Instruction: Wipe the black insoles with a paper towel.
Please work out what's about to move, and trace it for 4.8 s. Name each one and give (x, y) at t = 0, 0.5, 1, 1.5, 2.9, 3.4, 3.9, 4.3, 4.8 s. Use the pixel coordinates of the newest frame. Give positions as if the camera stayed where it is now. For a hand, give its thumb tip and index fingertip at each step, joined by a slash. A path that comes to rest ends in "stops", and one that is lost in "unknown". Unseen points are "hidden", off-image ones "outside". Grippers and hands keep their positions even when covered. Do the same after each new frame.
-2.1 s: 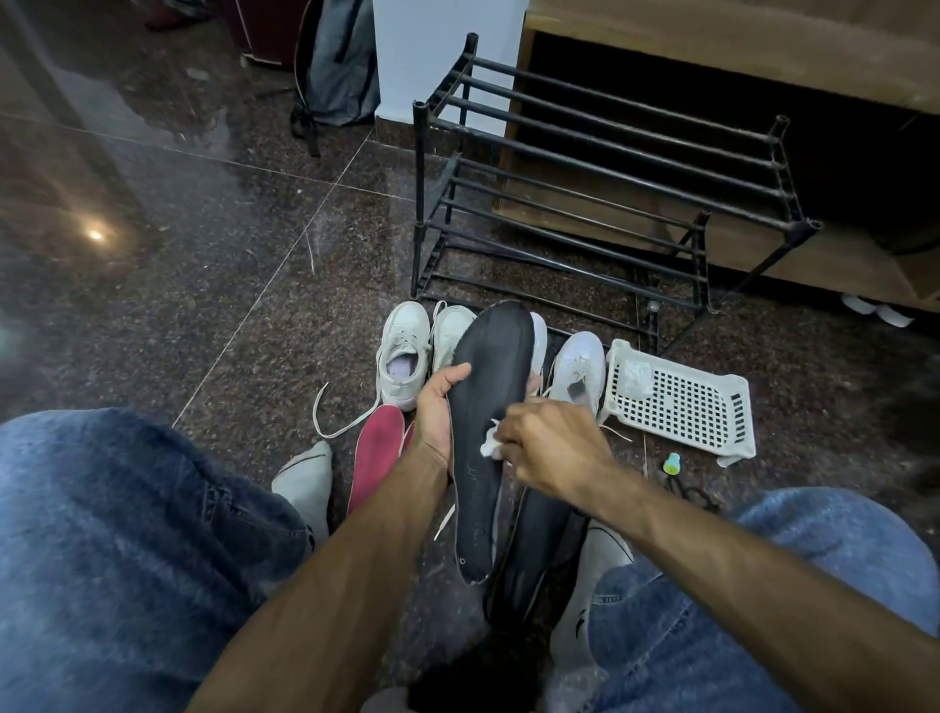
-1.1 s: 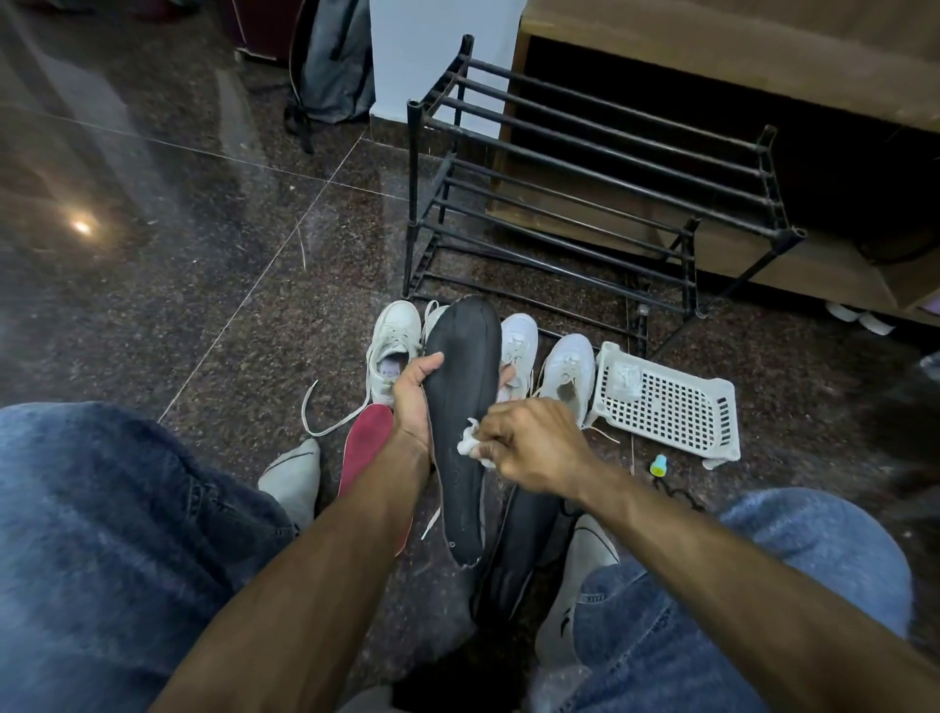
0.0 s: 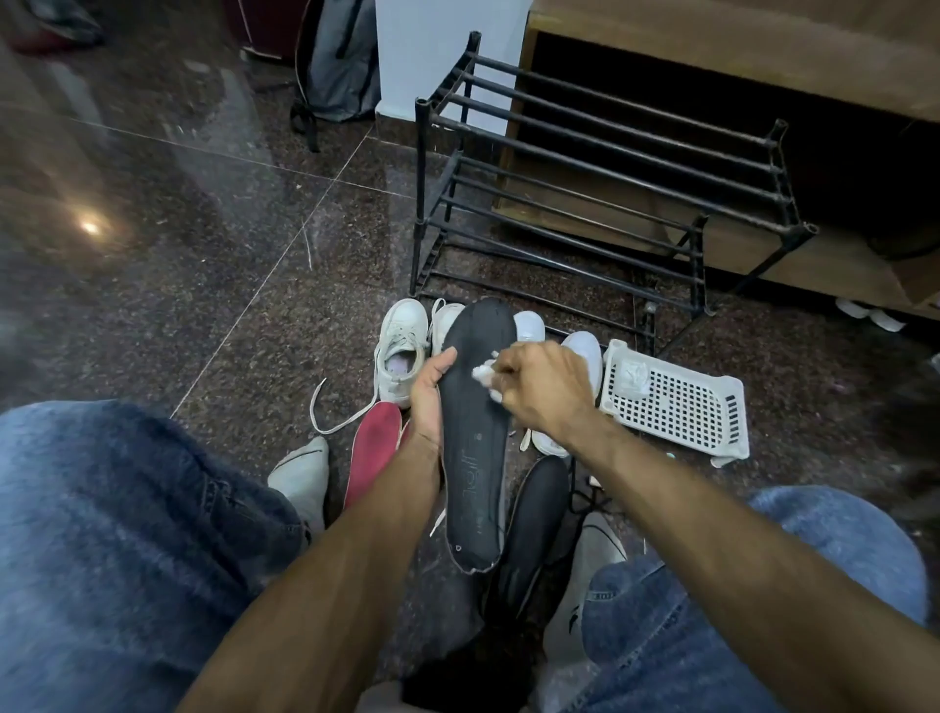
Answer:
black insole: (476, 432) (476, 438) (472, 442) (484, 457) (459, 393) (473, 394) (477, 392) (486, 446) (468, 493)
crumpled white paper towel: (486, 375) (482, 353) (476, 360) (474, 373) (475, 402) (479, 410) (472, 418) (523, 489) (539, 520)
left hand: (461, 356)/(499, 361) (453, 348)/(513, 359) (458, 341)/(521, 368) (467, 351)/(535, 380) (419, 323)/(473, 337) (464, 374)/(508, 386) (463, 384)/(503, 390) (482, 452)/(487, 444) (448, 517)/(458, 499)
right hand: (487, 371)/(493, 374) (482, 352)/(488, 356) (477, 361)/(482, 366) (473, 378)/(476, 379) (474, 400)/(482, 402) (475, 407)/(477, 402) (476, 413)/(479, 416) (518, 490)/(523, 486) (538, 518)/(545, 521)

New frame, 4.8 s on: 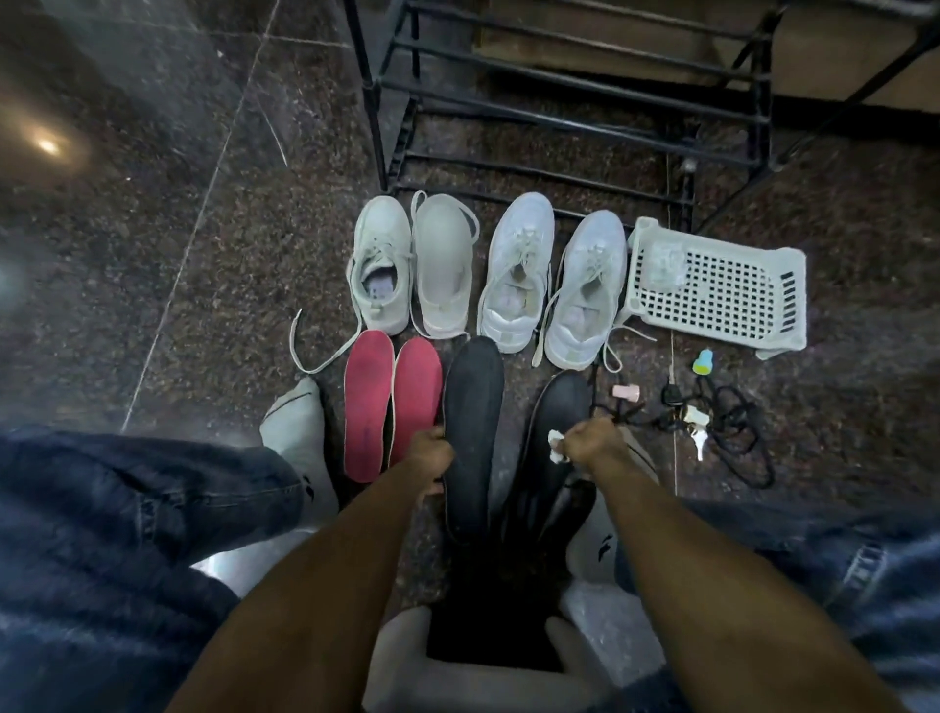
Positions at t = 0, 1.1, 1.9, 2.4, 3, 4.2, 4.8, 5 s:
black insole: (472, 435) (461, 477) stops
black insole: (543, 459) (532, 423) (497, 340) (478, 319) (500, 314) (483, 319) (486, 312) (482, 302)
crumpled white paper towel: (557, 445) (558, 401) (485, 388) (448, 421) (468, 363) (459, 395) (478, 364) (480, 393)
left hand: (454, 457)/(465, 434) (494, 417)/(492, 425) (473, 326)/(533, 337) (456, 315)/(521, 321) (470, 316)/(535, 329) (455, 310)/(520, 314) stops
right hand: (555, 444)/(563, 444) (566, 404)/(576, 402) (485, 383)/(478, 369) (461, 422)/(441, 422) (485, 363)/(464, 362) (460, 400)/(461, 394) (483, 367)/(487, 360) (479, 395)/(481, 384)

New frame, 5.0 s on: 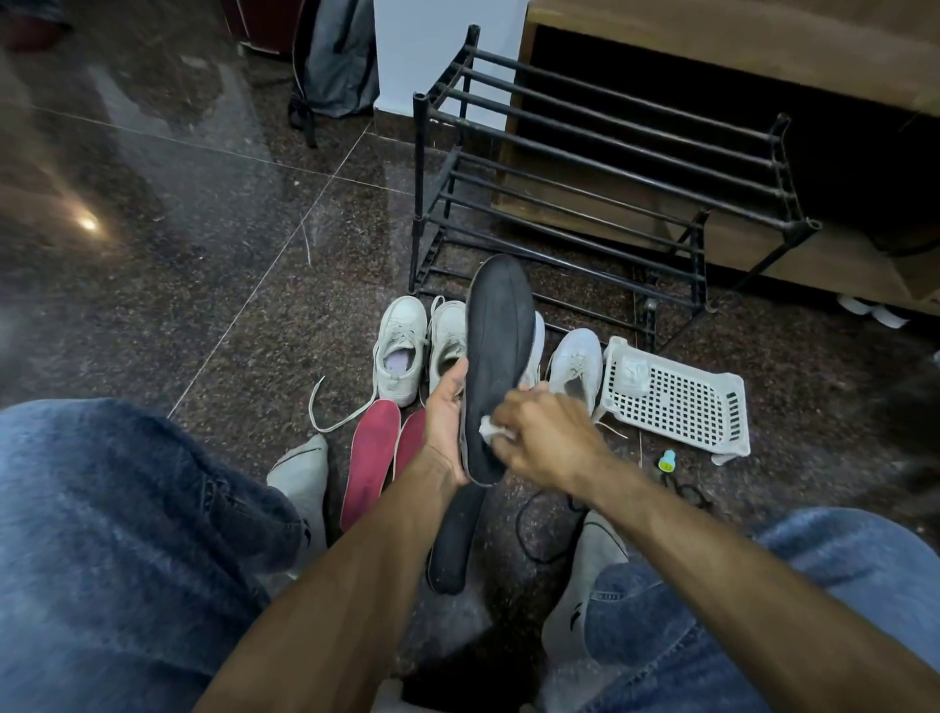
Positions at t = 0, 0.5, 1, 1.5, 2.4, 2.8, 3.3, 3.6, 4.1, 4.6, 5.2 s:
black insole: (495, 368) (497, 372) (486, 375) (487, 378) (488, 379) (481, 376) (483, 378) (491, 387) (480, 377) (473, 374) (484, 372)
crumpled white paper towel: (491, 429) (502, 409) (487, 436) (480, 468) (483, 463) (488, 457) (480, 458) (489, 414) (467, 442) (469, 463) (491, 421)
left hand: (475, 365)/(521, 377) (476, 366)/(519, 379) (469, 367)/(514, 377) (467, 369)/(514, 384) (468, 376)/(516, 391) (463, 372)/(512, 387) (461, 374)/(512, 390) (475, 385)/(520, 393) (463, 371)/(508, 380) (455, 370)/(503, 385) (463, 372)/(516, 384)
right hand: (491, 428)/(491, 424) (501, 408)/(503, 405) (490, 440)/(492, 439) (488, 475)/(487, 477) (489, 469)/(498, 477) (493, 462)/(497, 466) (488, 465)/(494, 472) (495, 418)/(491, 419) (473, 447)/(468, 450) (474, 467)/(476, 470) (495, 422)/(494, 422)

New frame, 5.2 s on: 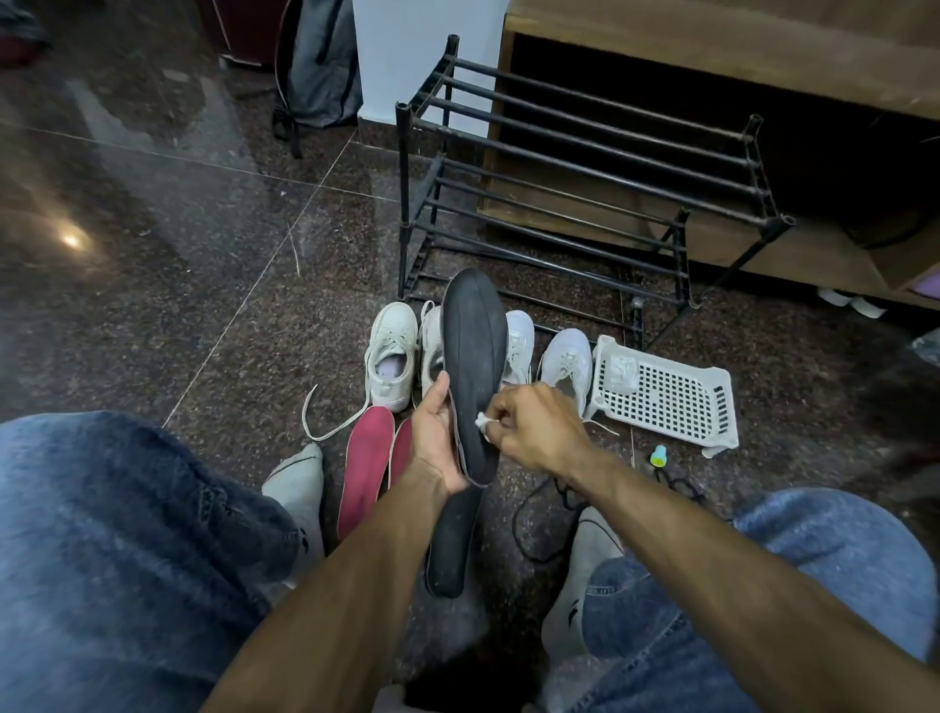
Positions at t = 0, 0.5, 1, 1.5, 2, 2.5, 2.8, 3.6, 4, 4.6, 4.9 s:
black insole: (474, 375) (474, 383) (496, 407) (484, 455) (492, 472) (498, 470) (488, 463) (488, 466) (489, 467) (490, 464) (475, 459)
crumpled white paper towel: (483, 422) (483, 424) (496, 389) (476, 426) (477, 409) (491, 394) (503, 388) (506, 371) (498, 366) (491, 379) (467, 429)
left hand: (454, 375)/(506, 386) (453, 383)/(504, 391) (483, 398)/(521, 403) (460, 369)/(512, 387) (472, 386)/(526, 409) (488, 380)/(543, 410) (473, 375)/(533, 397) (478, 372)/(535, 402) (481, 376)/(541, 412) (480, 375)/(537, 396) (457, 374)/(508, 392)
right hand: (487, 423)/(486, 424) (489, 427)/(487, 435) (502, 389)/(495, 389) (482, 421)/(471, 421) (483, 403)/(475, 405) (499, 388)/(488, 387) (514, 387)/(505, 390) (512, 367)/(508, 370) (504, 362)/(501, 366) (494, 374)/(496, 379) (473, 426)/(473, 430)

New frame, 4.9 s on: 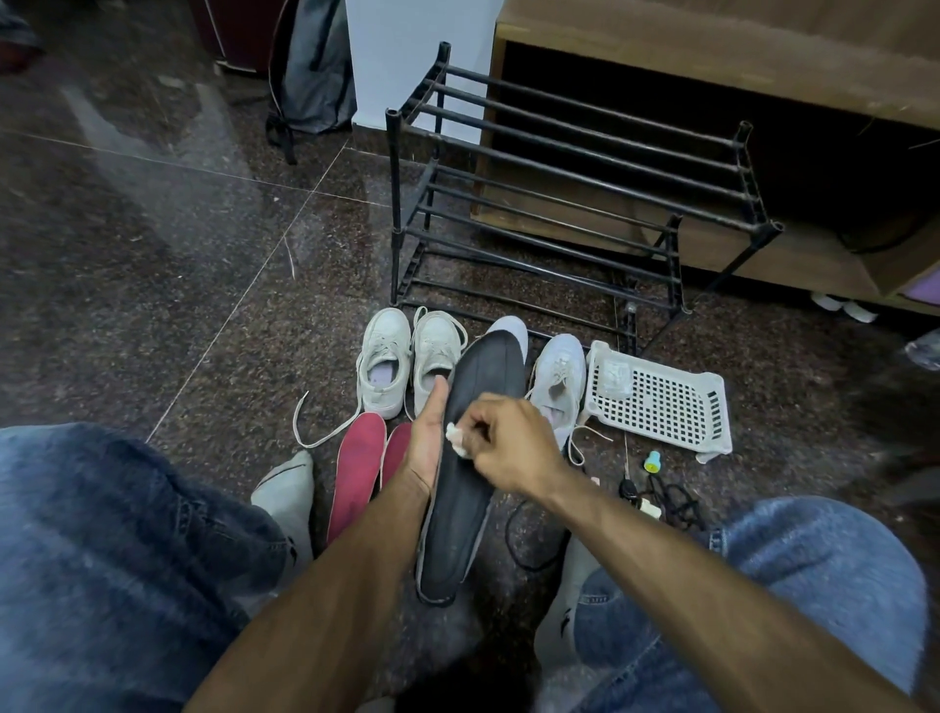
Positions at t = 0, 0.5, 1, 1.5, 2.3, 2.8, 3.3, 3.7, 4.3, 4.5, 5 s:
black insole: (464, 468) (470, 457) (462, 440) (445, 402) (465, 390) (472, 403) (470, 409) (468, 398) (488, 422) (462, 413) (451, 404)
crumpled white paper towel: (455, 437) (489, 395) (477, 402) (455, 439) (467, 413) (471, 401) (470, 401) (473, 437) (496, 424) (480, 485) (470, 508)
left hand: (446, 381)/(497, 399) (445, 373)/(505, 389) (434, 363)/(495, 374) (403, 329)/(465, 348) (449, 383)/(497, 390) (458, 389)/(504, 398) (459, 392)/(501, 401) (453, 391)/(496, 399) (476, 408)/(517, 422) (447, 407)/(494, 418) (430, 398)/(478, 407)
right hand: (462, 434)/(462, 439) (500, 387)/(490, 390) (490, 399)/(482, 402) (448, 426)/(454, 437) (476, 402)/(467, 405) (484, 391)/(474, 397) (479, 392)/(472, 399) (486, 428)/(478, 439) (500, 408)/(494, 413) (483, 471)/(474, 480) (479, 497)/(470, 509)

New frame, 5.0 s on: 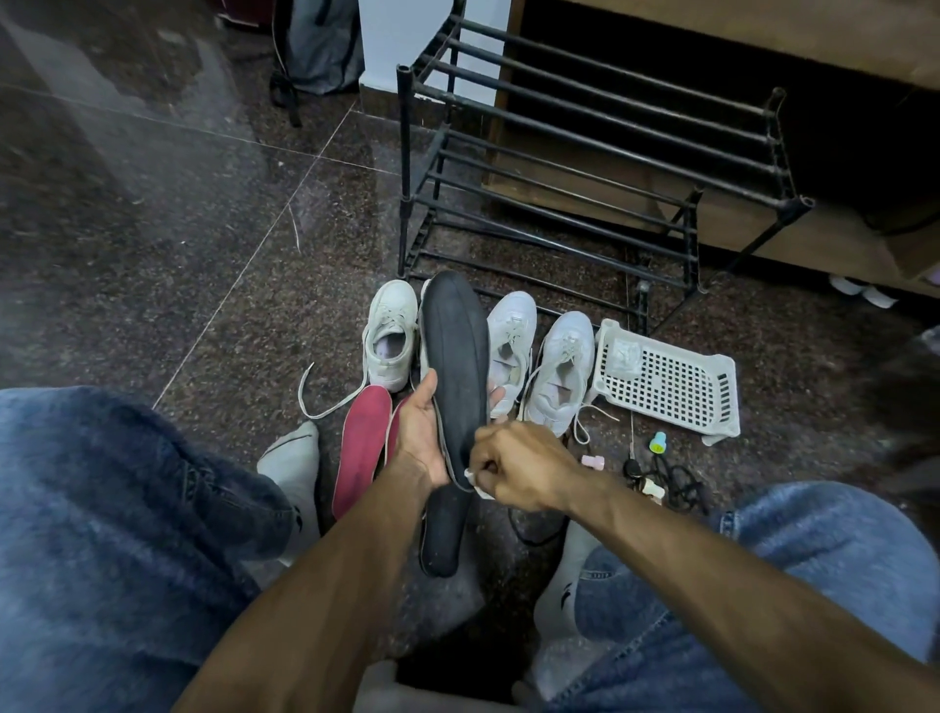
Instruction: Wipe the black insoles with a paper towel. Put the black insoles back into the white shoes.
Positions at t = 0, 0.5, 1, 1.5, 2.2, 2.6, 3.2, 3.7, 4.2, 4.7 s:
black insole: (446, 510) (446, 510) (446, 510) (446, 510) (446, 510) (446, 510) (446, 510) (446, 510) (446, 510) (451, 489)
black insole: (460, 379) (466, 428) (470, 487) (502, 493) (512, 482) (512, 482) (512, 482) (503, 483) (503, 475) (509, 445)
crumpled white paper towel: (477, 484) (509, 449) (501, 498) (514, 510) (564, 450) (632, 360) (624, 356) stops
left hand: (438, 372)/(486, 382) (460, 428)/(467, 427) (472, 489)/(465, 486) (491, 503)/(493, 499) (504, 443)/(511, 434) (540, 416)/(565, 394) (521, 417)/(544, 395) (442, 476)/(450, 476) (440, 490)/(443, 479) (482, 468)/(483, 464)
right hand: (486, 473)/(476, 484) (509, 435)/(511, 439) (498, 490)/(502, 489) (515, 505)/(522, 505) (563, 443)/(563, 439) (630, 363)/(629, 355) (626, 369)/(636, 349) (495, 491)/(529, 489) (470, 503)/(533, 480) (472, 479)/(525, 466)

